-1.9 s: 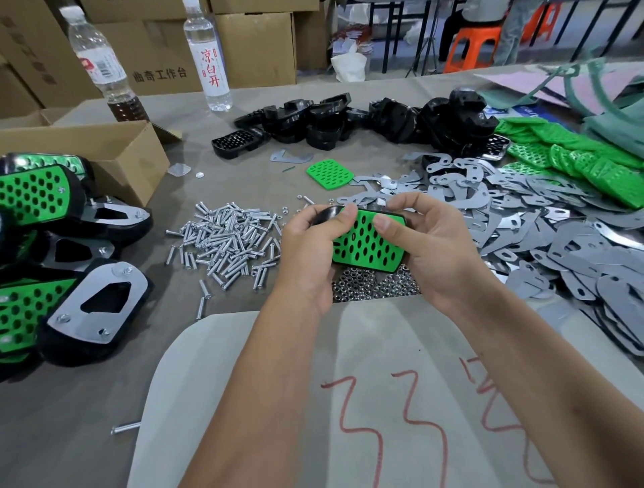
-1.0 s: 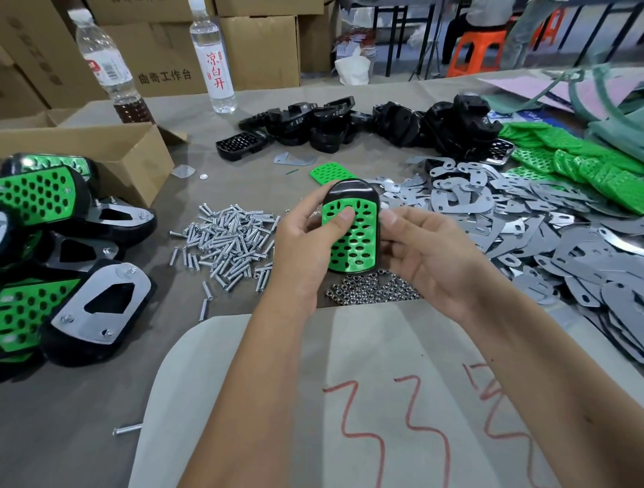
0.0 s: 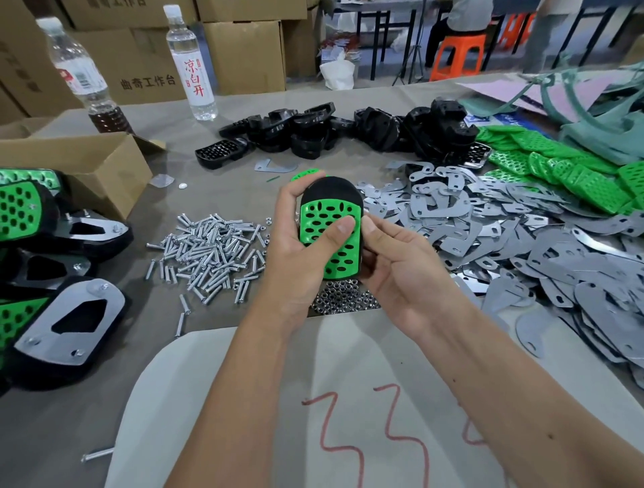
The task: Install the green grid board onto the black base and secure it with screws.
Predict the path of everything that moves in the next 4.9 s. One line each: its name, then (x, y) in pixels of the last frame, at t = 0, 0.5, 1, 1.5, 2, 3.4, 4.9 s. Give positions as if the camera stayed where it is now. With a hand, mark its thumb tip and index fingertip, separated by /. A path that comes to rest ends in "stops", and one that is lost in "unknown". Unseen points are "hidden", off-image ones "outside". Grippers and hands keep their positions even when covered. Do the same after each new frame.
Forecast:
green perforated grid board: (331, 238) (320, 242) (317, 237) (320, 254) (314, 255) (315, 254) (333, 232)
black plastic base: (331, 228) (320, 231) (313, 225) (315, 248) (311, 247) (313, 252) (330, 222)
left hand: (351, 220)/(327, 182) (337, 218)/(314, 186) (319, 208)/(304, 187) (289, 213)/(320, 225) (290, 199)/(321, 221) (286, 208)/(323, 236) (309, 199)/(317, 217)
right hand: (362, 223)/(339, 217) (341, 232)/(340, 213) (340, 240)/(336, 229) (335, 245)/(331, 237) (331, 250)/(335, 247) (337, 254)/(333, 261) (347, 230)/(335, 225)

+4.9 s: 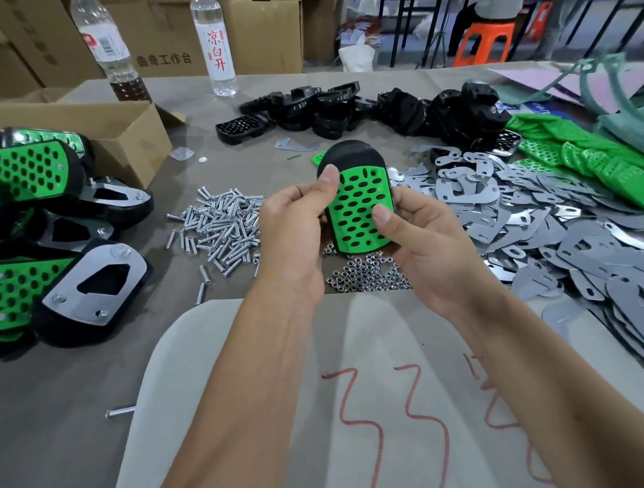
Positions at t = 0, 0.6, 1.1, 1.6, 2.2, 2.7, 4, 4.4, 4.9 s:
green perforated grid board: (359, 209) (354, 209) (358, 199) (340, 225) (364, 229) (246, 200) (146, 211) (155, 199) (273, 215)
black plastic base: (357, 198) (352, 197) (358, 192) (339, 212) (366, 218) (242, 194) (144, 206) (150, 194) (269, 210)
silver screw: (121, 411) (121, 411) (121, 411) (121, 411) (121, 411) (121, 411) hidden hidden (333, 217)
left hand: (338, 172)/(343, 194) (334, 169)/(334, 209) (339, 230)/(342, 209) (328, 191)/(336, 194) (379, 204)/(366, 199) (255, 183)/(242, 185) (151, 204)/(145, 196) (158, 190)/(143, 187) (269, 195)/(252, 203)
right hand: (375, 206)/(361, 202) (372, 219)/(357, 206) (381, 217)/(361, 202) (373, 210)/(362, 202) (391, 205)/(384, 198) (322, 256)/(321, 246) (183, 288)/(171, 277) (239, 265)/(232, 258) (340, 216)/(340, 228)

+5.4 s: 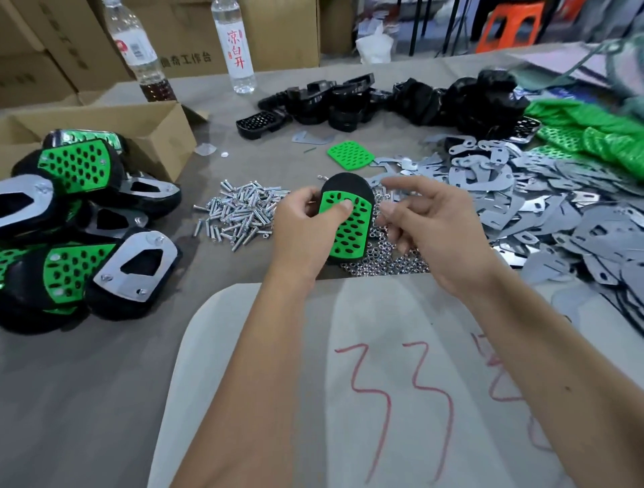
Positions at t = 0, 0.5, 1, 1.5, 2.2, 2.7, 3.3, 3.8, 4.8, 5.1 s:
green perforated grid board: (346, 224) (356, 224) (357, 215) (294, 206) (327, 204) (343, 205) (346, 205) (348, 205) (345, 195) (366, 196)
black plastic base: (346, 216) (354, 217) (354, 207) (291, 199) (323, 201) (338, 199) (342, 200) (344, 200) (343, 195) (366, 193)
silver screw: (379, 204) (372, 199) (378, 190) hidden hidden hidden hidden hidden hidden hidden
silver screw: hidden hidden hidden hidden hidden (360, 225) hidden hidden (355, 210) (374, 216)
left hand: (346, 205)/(344, 201) (359, 204)/(352, 200) (352, 194)/(351, 192) (306, 171)/(294, 184) (323, 204)/(320, 193) (342, 204)/(337, 189) (345, 206)/(341, 193) (345, 206)/(342, 194) (356, 188)/(352, 186) (382, 198)/(374, 188)
right hand: (384, 208)/(382, 190) (380, 203)/(390, 205) (388, 186)/(383, 187) (398, 216)/(375, 202) (380, 204)/(367, 196) (362, 218)/(363, 222) (354, 219)/(375, 233) (352, 224)/(378, 237) (395, 202)/(384, 204) (381, 195)/(381, 220)

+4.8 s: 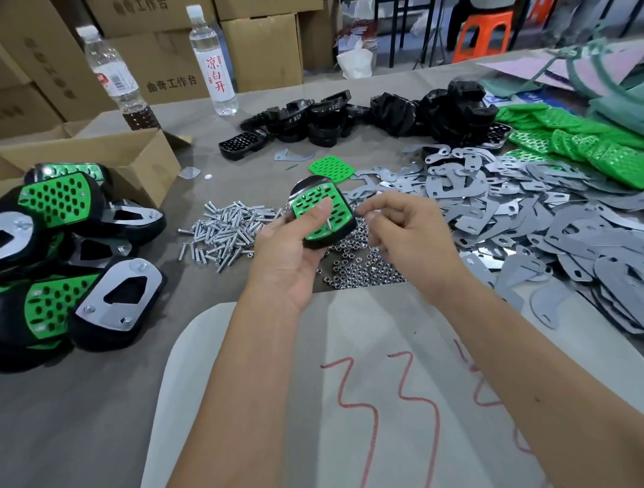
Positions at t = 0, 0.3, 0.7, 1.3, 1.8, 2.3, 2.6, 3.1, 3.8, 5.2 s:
green perforated grid board: (323, 211) (343, 211) (345, 200) (349, 200) (349, 197) (356, 222) (364, 224) (365, 229) (353, 217) (358, 208)
black plastic base: (321, 211) (342, 208) (343, 194) (348, 193) (347, 189) (355, 217) (358, 220) (359, 223) (349, 211) (366, 205)
silver screw: (333, 225) (352, 230) hidden hidden hidden hidden hidden hidden hidden hidden
left hand: (332, 205)/(330, 202) (357, 213)/(351, 203) (358, 221)/(354, 220) (362, 213)/(359, 231) (357, 211)/(349, 228) (359, 239)/(351, 218) (367, 241)/(366, 220) (365, 243)/(361, 220) (354, 221)/(347, 220) (366, 222)/(358, 179)
right hand: (373, 214)/(361, 218) (358, 209)/(359, 233) (363, 209)/(356, 219) (365, 208)/(358, 217) (365, 205)/(358, 213) (401, 192)/(391, 184) (388, 196)/(383, 200) (390, 197)/(386, 201) (384, 203)/(380, 207) (420, 158)/(392, 200)

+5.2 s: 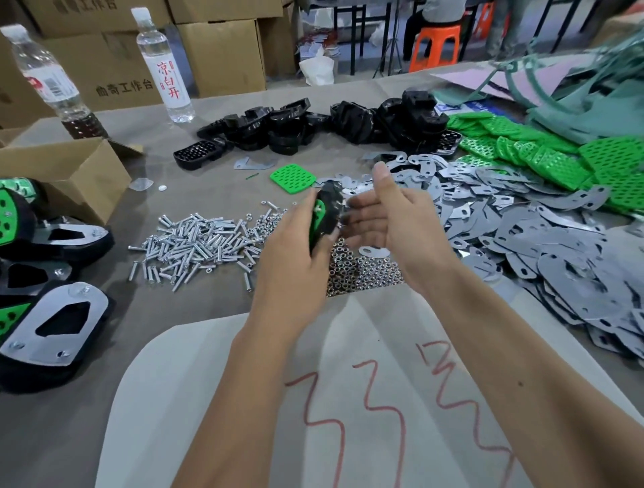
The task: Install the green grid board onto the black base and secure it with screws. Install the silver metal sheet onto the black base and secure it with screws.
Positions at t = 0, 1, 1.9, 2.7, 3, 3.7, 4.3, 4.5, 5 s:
black plastic base: (326, 214) (300, 233) (284, 234) (281, 233) (275, 229) (290, 232) (301, 236) (299, 235) (296, 231)
silver curved metal sheet: hidden (358, 214) (317, 206) (295, 226) (292, 225) (304, 231) (312, 236) stops
left hand: (326, 232)/(316, 188) (294, 229)/(294, 215) (283, 231)/(278, 219) (279, 234)/(272, 225) (276, 229)/(267, 221) (289, 232)/(279, 222) (295, 234)/(291, 225) (298, 232)/(295, 225) (291, 230)/(288, 223)
right hand: (375, 167)/(351, 208) (380, 193)/(378, 197) (329, 218)/(330, 202) (327, 238)/(301, 237) (328, 244)/(302, 241) (311, 228)/(328, 225) (315, 226)/(329, 250) (316, 224)/(331, 251) (312, 228)/(329, 257)

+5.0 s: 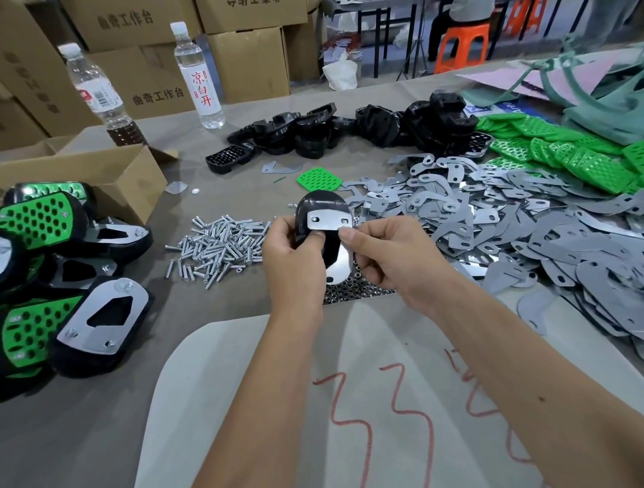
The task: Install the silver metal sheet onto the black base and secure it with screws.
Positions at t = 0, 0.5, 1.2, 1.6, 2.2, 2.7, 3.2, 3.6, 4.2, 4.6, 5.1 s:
black plastic base: (324, 233) (339, 233) (337, 237) (340, 232) (333, 239) (334, 236) (349, 227) (468, 174) (365, 228) (353, 233) (349, 235)
silver curved metal sheet: (339, 237) (356, 232) (353, 235) (356, 230) (347, 242) (347, 239) (361, 231) (479, 179) (376, 232) (365, 236) (360, 238)
silver curved metal sheet: hidden hidden hidden hidden hidden hidden hidden hidden (311, 233) (326, 245) (328, 245)
left hand: (319, 232)/(316, 225) (342, 246)/(334, 224) (346, 258)/(334, 228) (349, 265)/(338, 226) (339, 227)/(326, 226) (337, 227)/(321, 224) (347, 220)/(334, 218) (438, 238)/(427, 230) (298, 254)/(315, 236) (325, 236)/(313, 209) (326, 228)/(311, 227)
right hand: (340, 231)/(356, 259) (356, 218)/(376, 249) (350, 218)/(360, 247) (354, 217)/(352, 219) (348, 229)/(335, 227) (348, 227)/(339, 226) (363, 218)/(355, 216) (485, 171)/(480, 182) (372, 208)/(374, 212) (359, 217)/(360, 216) (354, 221)/(359, 218)

